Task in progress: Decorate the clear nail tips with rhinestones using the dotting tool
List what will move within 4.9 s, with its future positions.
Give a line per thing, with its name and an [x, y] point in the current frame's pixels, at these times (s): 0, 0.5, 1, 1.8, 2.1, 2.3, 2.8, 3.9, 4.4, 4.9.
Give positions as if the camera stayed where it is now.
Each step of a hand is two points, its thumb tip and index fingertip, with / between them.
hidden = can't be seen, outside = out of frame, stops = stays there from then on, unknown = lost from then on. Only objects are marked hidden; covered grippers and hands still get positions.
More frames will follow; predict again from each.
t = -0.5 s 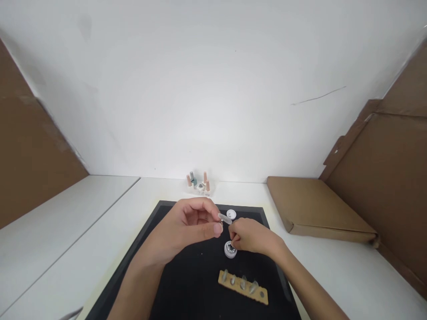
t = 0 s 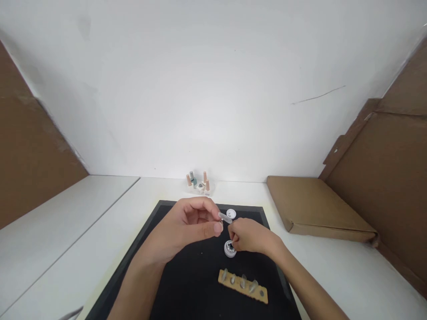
clear nail tip on a small stand: [225, 219] [226, 218] [224, 218] [224, 223] [224, 224] [225, 224] [227, 224] [231, 223] [232, 225] [234, 229]
peach-handled nail brush: [234, 240] [234, 237] [235, 234] [273, 248] [271, 249] [272, 250] [274, 254] [279, 257] [288, 253] [293, 231]
left hand: [242, 226]/[235, 224] [242, 226]/[235, 226] [242, 225]/[234, 225] [244, 230]/[237, 228] [245, 230]/[238, 230] [245, 231]/[238, 230] [245, 232]/[238, 232] [247, 233]/[239, 230] [246, 231]/[240, 230] [247, 230]/[243, 232]

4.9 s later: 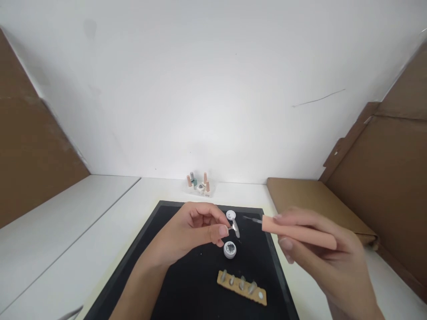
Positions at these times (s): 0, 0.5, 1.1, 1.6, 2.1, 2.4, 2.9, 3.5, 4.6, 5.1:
clear nail tip on a small stand: [236, 228] [242, 236] [243, 242] [243, 245] [243, 246] [243, 247] [244, 249] [243, 256] stops
peach-handled nail brush: [294, 231] [282, 236] [282, 244] [284, 252] [285, 254] [286, 247] [282, 254] [286, 243] [289, 239] [286, 252]
left hand: [249, 230]/[244, 232] [256, 232]/[251, 239] [257, 236]/[252, 243] [256, 241]/[251, 247] [258, 241]/[251, 249] [257, 241]/[252, 250] [259, 242]/[253, 251] [258, 245]/[254, 255] stops
right hand: [290, 234]/[287, 226] [284, 235]/[277, 246] [283, 248]/[284, 260] [283, 256]/[285, 258] [282, 260]/[286, 258] [283, 250]/[285, 253] [279, 256]/[285, 260] [280, 244]/[284, 248] [284, 240]/[283, 244] [282, 253]/[288, 260]

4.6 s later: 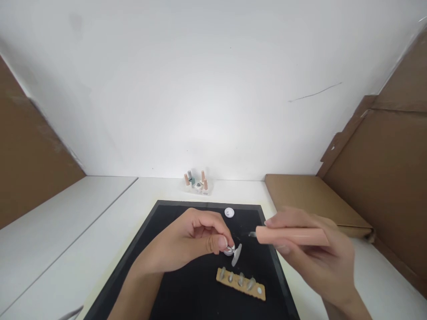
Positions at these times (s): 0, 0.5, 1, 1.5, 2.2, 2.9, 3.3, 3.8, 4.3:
clear nail tip on a small stand: [237, 255] [238, 256] [240, 257] [240, 258] [238, 244] [235, 231] [229, 217] stops
peach-handled nail brush: [287, 236] [284, 249] [282, 232] [286, 240] [283, 243] [282, 225] [276, 235] [267, 236] [271, 241]
right hand: [282, 237]/[281, 240] [280, 250]/[287, 257] [280, 235]/[280, 238] [282, 241]/[284, 251] [281, 246]/[285, 256] [284, 229]/[276, 222] [283, 240]/[270, 230] [277, 241]/[259, 229] [282, 241]/[265, 234]

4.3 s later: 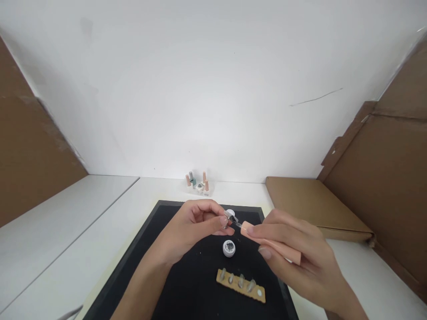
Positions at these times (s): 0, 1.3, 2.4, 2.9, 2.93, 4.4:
clear nail tip on a small stand: [229, 219] [231, 220] [232, 227] [234, 230] [234, 230] [238, 242]
peach-handled nail brush: [267, 241] [279, 247] [285, 242] [273, 248] [272, 248] [272, 240]
left hand: [248, 219]/[245, 221] [246, 220]/[245, 225] [247, 225]/[246, 220] [246, 227]/[242, 223] [246, 227]/[243, 223] [250, 244]/[247, 238]
right hand: [278, 242]/[261, 235] [287, 242]/[269, 241] [292, 241]/[276, 236] [285, 249]/[274, 254] [284, 249]/[273, 254] [280, 236]/[270, 242]

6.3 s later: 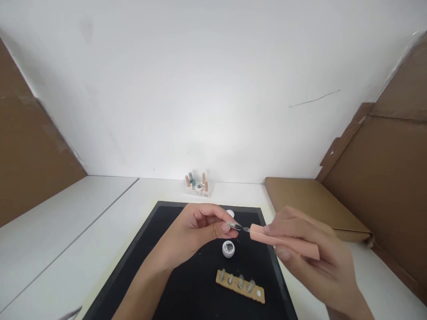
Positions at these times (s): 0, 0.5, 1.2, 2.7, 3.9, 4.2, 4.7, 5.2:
clear nail tip on a small stand: [234, 226] [234, 223] [231, 223] [215, 210] [219, 209] [218, 210] [215, 210] [213, 209]
peach-handled nail brush: [280, 241] [279, 241] [283, 242] [264, 233] [250, 214] [257, 212] [257, 214] [253, 214]
left hand: [251, 225]/[253, 227] [250, 224]/[251, 225] [246, 223]/[248, 225] [232, 210]/[232, 215] [237, 210]/[232, 214] [235, 213]/[230, 215] [233, 212]/[228, 215] [231, 212]/[227, 213]
right hand: [289, 243]/[282, 240] [287, 239]/[280, 240] [291, 238]/[283, 241] [267, 225]/[257, 227] [259, 216]/[250, 211] [265, 209]/[256, 213] [265, 210]/[256, 217] [264, 209]/[254, 214]

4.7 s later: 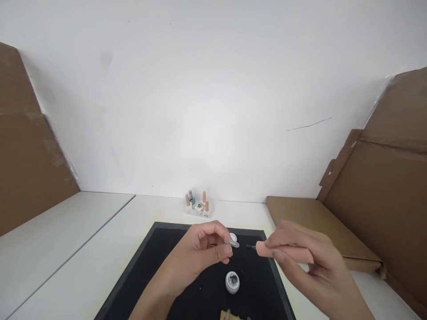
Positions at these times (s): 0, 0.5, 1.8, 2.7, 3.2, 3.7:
clear nail tip on a small stand: [233, 244] [231, 243] [216, 237] [217, 245] [218, 246] [218, 231]
peach-handled nail brush: [281, 252] [278, 252] [276, 249] [247, 237] [245, 239] [243, 238]
left hand: [253, 248]/[246, 250] [251, 247]/[245, 248] [237, 242]/[226, 241] [235, 248]/[229, 251] [236, 248]/[230, 252] [231, 233]/[227, 238]
right hand: [288, 247]/[282, 256] [288, 247]/[281, 253] [282, 244]/[276, 249] [257, 239]/[252, 243] [252, 241]/[251, 234] [251, 240]/[250, 234]

